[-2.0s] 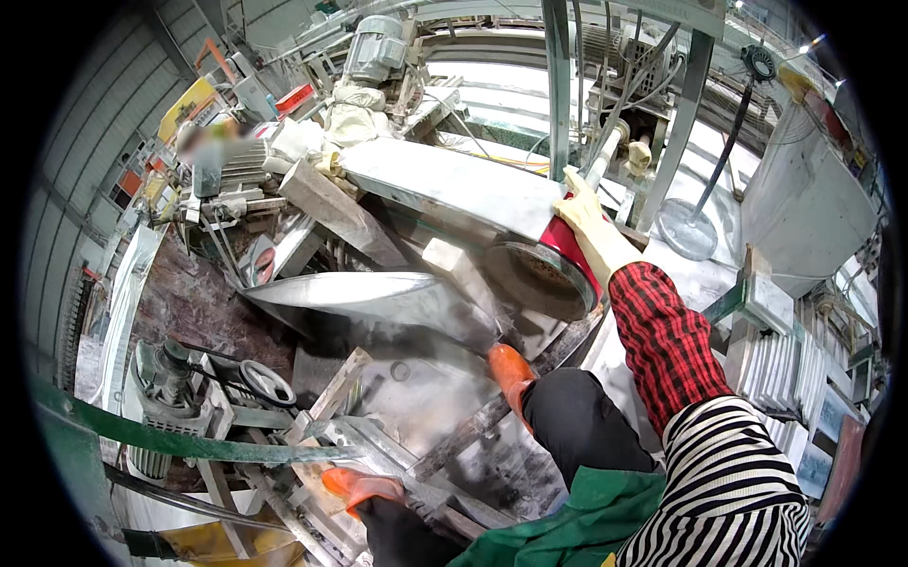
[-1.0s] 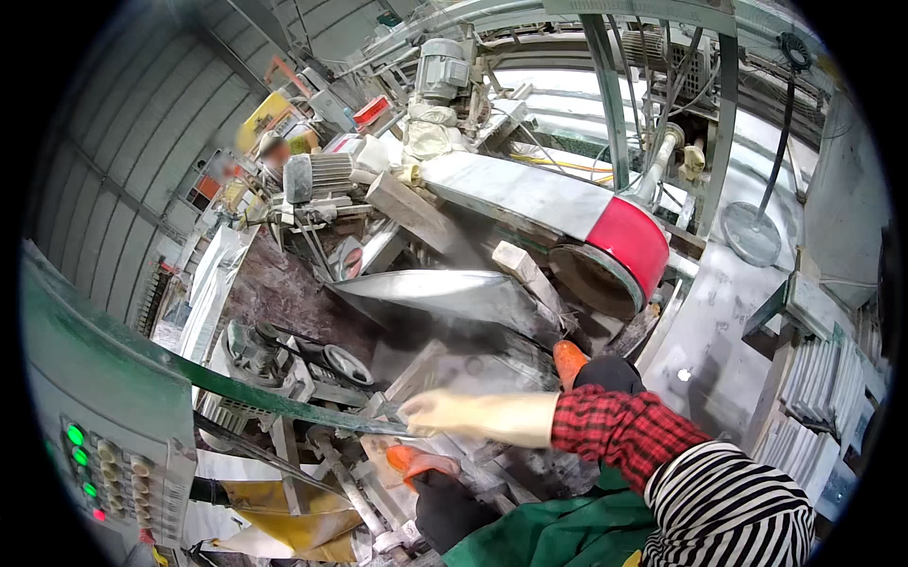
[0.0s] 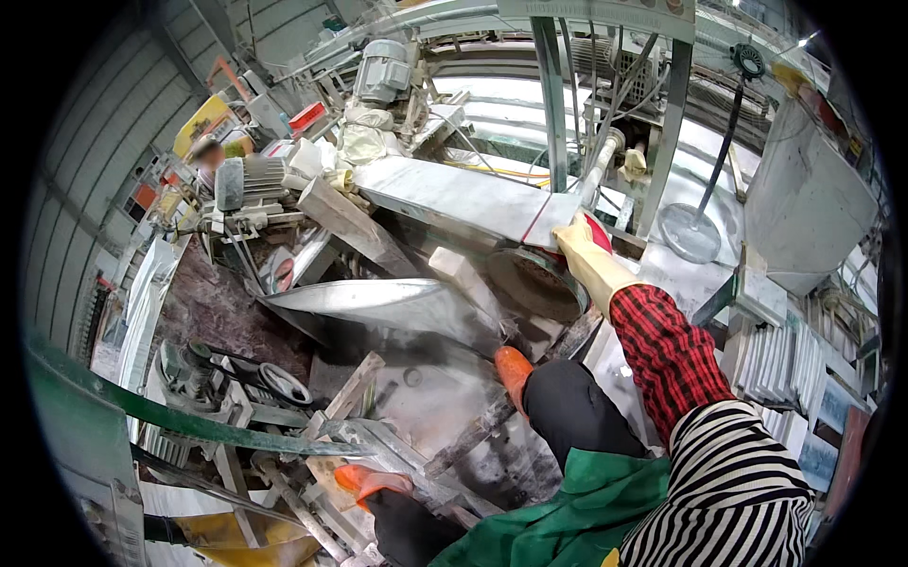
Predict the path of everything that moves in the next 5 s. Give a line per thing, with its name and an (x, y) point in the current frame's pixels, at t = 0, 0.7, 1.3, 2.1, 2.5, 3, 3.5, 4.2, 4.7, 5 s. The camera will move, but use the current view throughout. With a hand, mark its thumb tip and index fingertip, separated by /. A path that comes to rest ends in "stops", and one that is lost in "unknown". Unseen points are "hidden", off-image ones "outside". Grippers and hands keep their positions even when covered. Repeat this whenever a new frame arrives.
small white marble tile: hidden hidden hidden outside outside outside outside (367, 563) (395, 386) (517, 258)
left hand: outside outside outside outside outside outside outside outside (455, 422)/(421, 379) (339, 513)/(299, 490)
right hand: (557, 231)/(574, 213) (512, 276)/(509, 263) (482, 404)/(472, 394) (482, 397)/(456, 390) (478, 401)/(451, 392) (478, 400)/(452, 395) (474, 405)/(446, 401) (461, 426)/(439, 417) (416, 397)/(401, 363) (517, 262)/(536, 226)

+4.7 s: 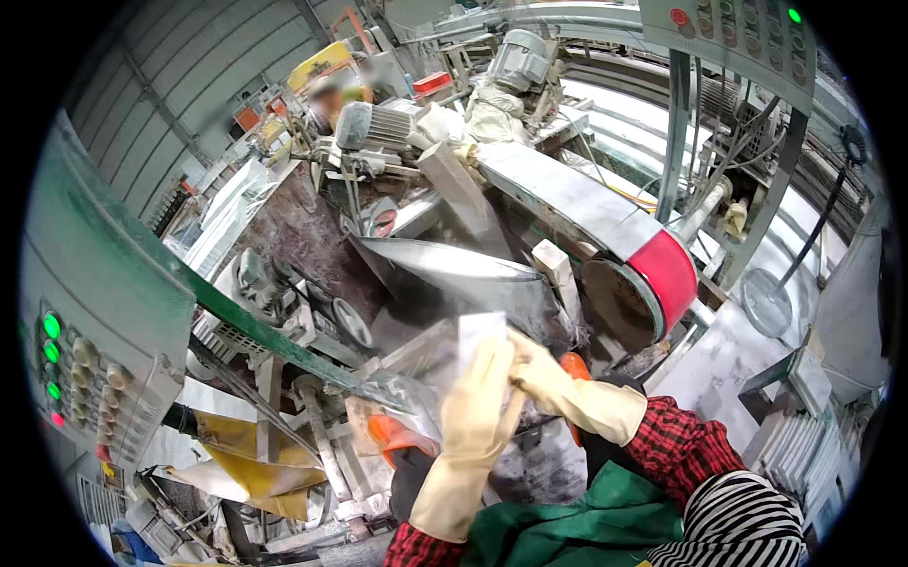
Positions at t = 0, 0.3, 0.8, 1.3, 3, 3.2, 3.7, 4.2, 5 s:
small white marble tile: (481, 344) (615, 267) (656, 247) hidden hidden hidden hidden hidden hidden
left hand: (525, 391)/(512, 342) (374, 448)/(346, 415) outside outside outside outside outside outside outside
right hand: (494, 360)/(488, 328) (615, 271)/(638, 244) (659, 256)/(665, 243) (617, 266)/(621, 248) (539, 404)/(499, 396) stops

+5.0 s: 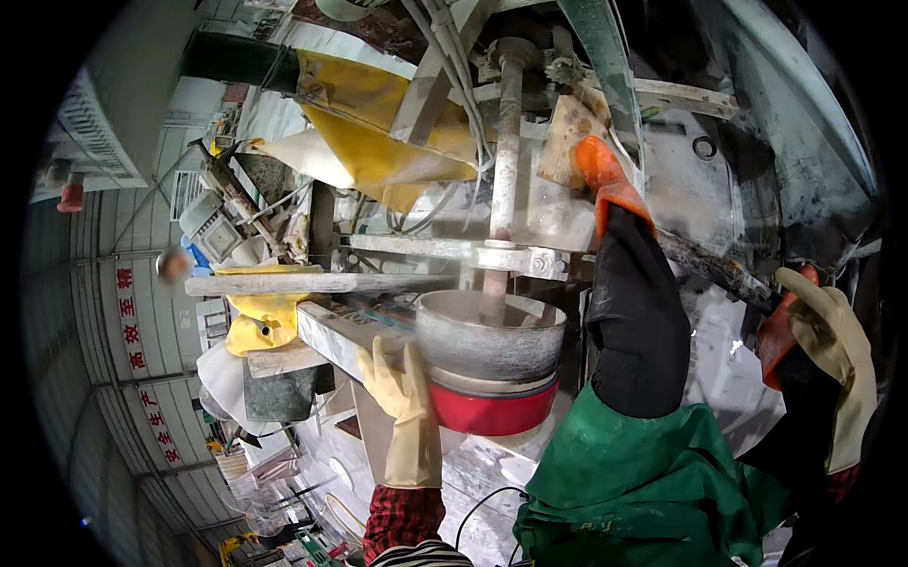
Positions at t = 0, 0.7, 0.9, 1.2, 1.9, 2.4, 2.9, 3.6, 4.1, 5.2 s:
small white marble tile: (373, 366) (381, 368) (382, 370) (385, 371) (395, 373) (392, 362) (440, 343) hidden hidden hidden
left hand: (410, 350)/(377, 339) (416, 353)/(386, 341) (415, 356)/(386, 341) (415, 358)/(387, 343) (428, 352)/(394, 340) (412, 344)/(388, 332) (472, 355)/(417, 315) (385, 331)/(352, 319) (398, 331)/(367, 321) (425, 335)/(398, 332)
right hand: (809, 331)/(793, 279) (807, 332)/(794, 279) (810, 334)/(795, 281) (805, 338)/(793, 285) (802, 313)/(787, 265) (800, 275)/(790, 244) (458, 344)/(450, 298) unknown

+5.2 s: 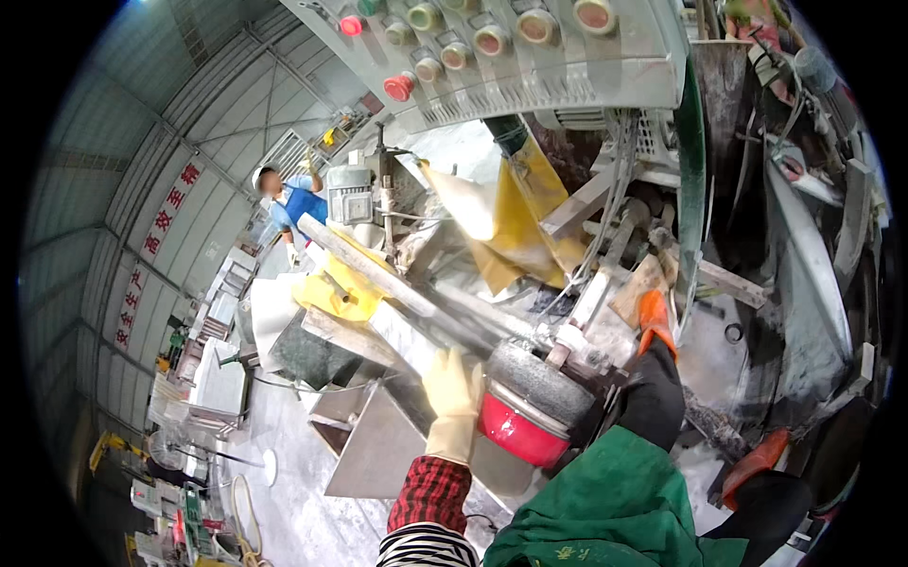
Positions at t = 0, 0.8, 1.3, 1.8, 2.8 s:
small white marble tile: (437, 369) (408, 357) (490, 363) (492, 401) (481, 416)
left hand: (475, 365)/(457, 353) (427, 356)/(415, 337) (510, 397)/(498, 353) (480, 401)/(484, 388) (474, 419)/(486, 397)
right hand: (853, 411)/(860, 390) (755, 393)/(753, 375) (524, 377)/(531, 352) (497, 417)/(497, 383) (485, 426)/(486, 401)

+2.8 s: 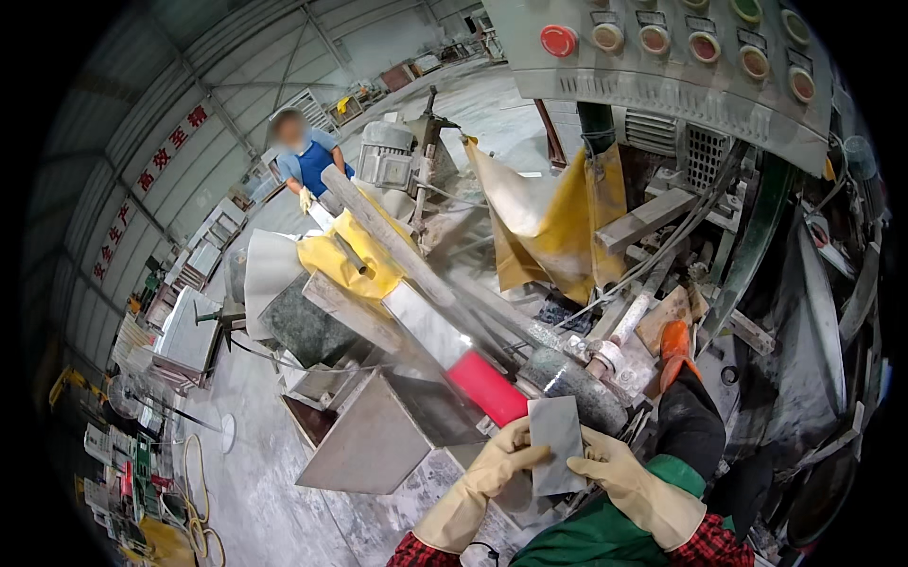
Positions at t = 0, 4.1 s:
left hand: (549, 448)/(557, 423) (533, 359)/(518, 347)

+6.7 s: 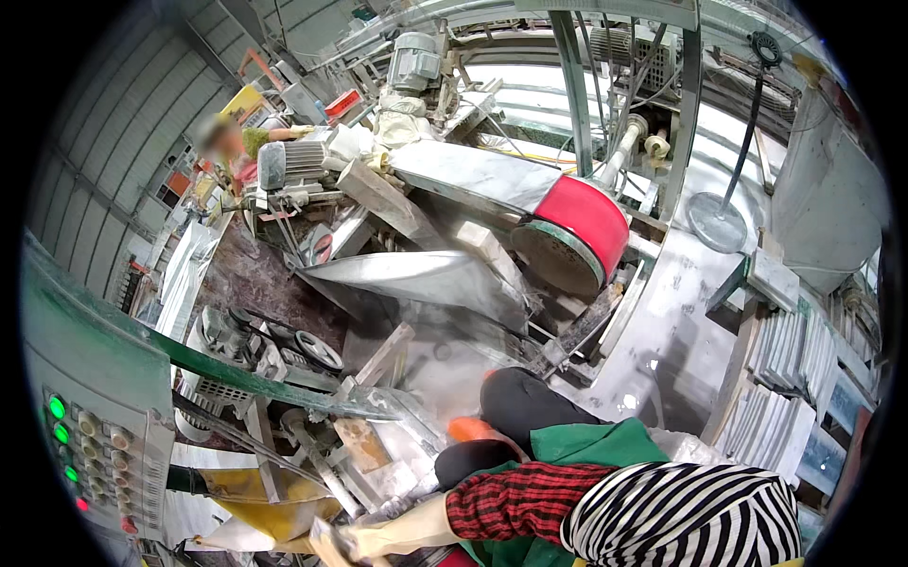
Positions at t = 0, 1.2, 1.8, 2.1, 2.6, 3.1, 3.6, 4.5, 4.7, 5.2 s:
small white marble tile: (335, 541) (561, 195) (549, 193) (549, 193) hidden hidden hidden hidden hidden hidden
left hand: (367, 544)/(322, 526) outside outside outside outside outside/(369, 565) outside/(369, 561) (402, 565)/(378, 557) (405, 562)/(380, 555) (413, 557)/(388, 550)
right hand: (361, 550)/(344, 538) (568, 197)/(578, 178) (371, 481)/(366, 477) (427, 508)/(421, 515) (430, 506)/(424, 505) (427, 510)/(422, 508) stops

